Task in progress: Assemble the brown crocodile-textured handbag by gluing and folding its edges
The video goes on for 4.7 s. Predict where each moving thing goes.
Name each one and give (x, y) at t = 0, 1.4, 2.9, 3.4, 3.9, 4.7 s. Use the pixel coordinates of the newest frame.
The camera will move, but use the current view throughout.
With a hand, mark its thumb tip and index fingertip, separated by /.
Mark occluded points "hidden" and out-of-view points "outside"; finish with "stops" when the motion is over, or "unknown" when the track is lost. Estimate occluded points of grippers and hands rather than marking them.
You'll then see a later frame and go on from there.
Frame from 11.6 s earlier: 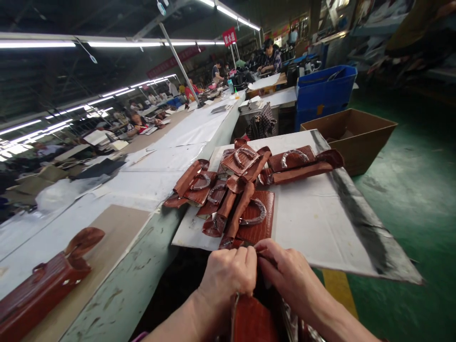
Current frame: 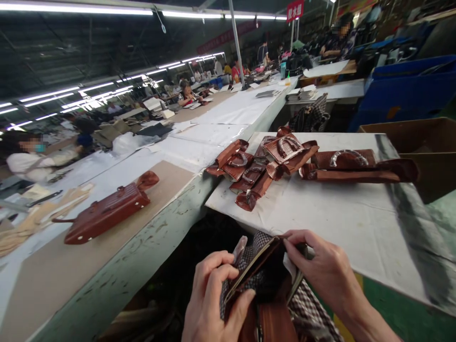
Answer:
brown crocodile-textured handbag: (267, 299) (271, 267) (275, 290) (273, 290) (271, 289) (263, 293)
left hand: (242, 287)/(236, 281) (248, 259)/(252, 259) (254, 270)/(250, 285) (239, 280)/(235, 307) unknown
right hand: (290, 243)/(289, 247) (290, 235)/(288, 240) (294, 246)/(292, 252) (291, 232)/(288, 237) (270, 249)/(269, 252) outside

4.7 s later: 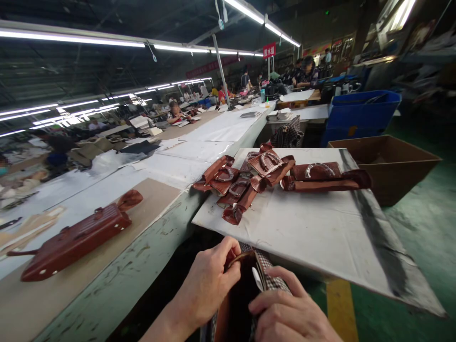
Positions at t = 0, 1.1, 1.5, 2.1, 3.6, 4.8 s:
brown crocodile-textured handbag: (241, 299) (244, 301) (246, 298) (244, 300) (264, 305) hidden
left hand: (234, 263)/(239, 267) (232, 270)/(237, 264) (227, 266)/(233, 259) (224, 272)/(243, 268) (261, 271)/(262, 277) unknown
right hand: (269, 339)/outside (262, 295)/(261, 286) (261, 279)/(255, 279) (257, 290)/(256, 298) (272, 271)/(269, 280) unknown

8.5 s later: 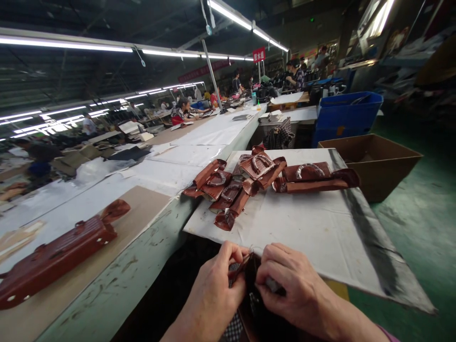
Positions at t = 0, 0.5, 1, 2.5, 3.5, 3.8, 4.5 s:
left hand: (244, 272)/(241, 269) (236, 266)/(239, 268) (231, 266)/(239, 271) (247, 267)/(252, 276) (254, 255)/(250, 269) (253, 255)/(249, 266) (248, 267)/(249, 261)
right hand: (267, 277)/(264, 289) (274, 288)/(268, 273) (267, 279)/(269, 283) (277, 283)/(275, 283) (277, 279)/(279, 283) (277, 280)/(278, 284) (279, 284)/(277, 282)

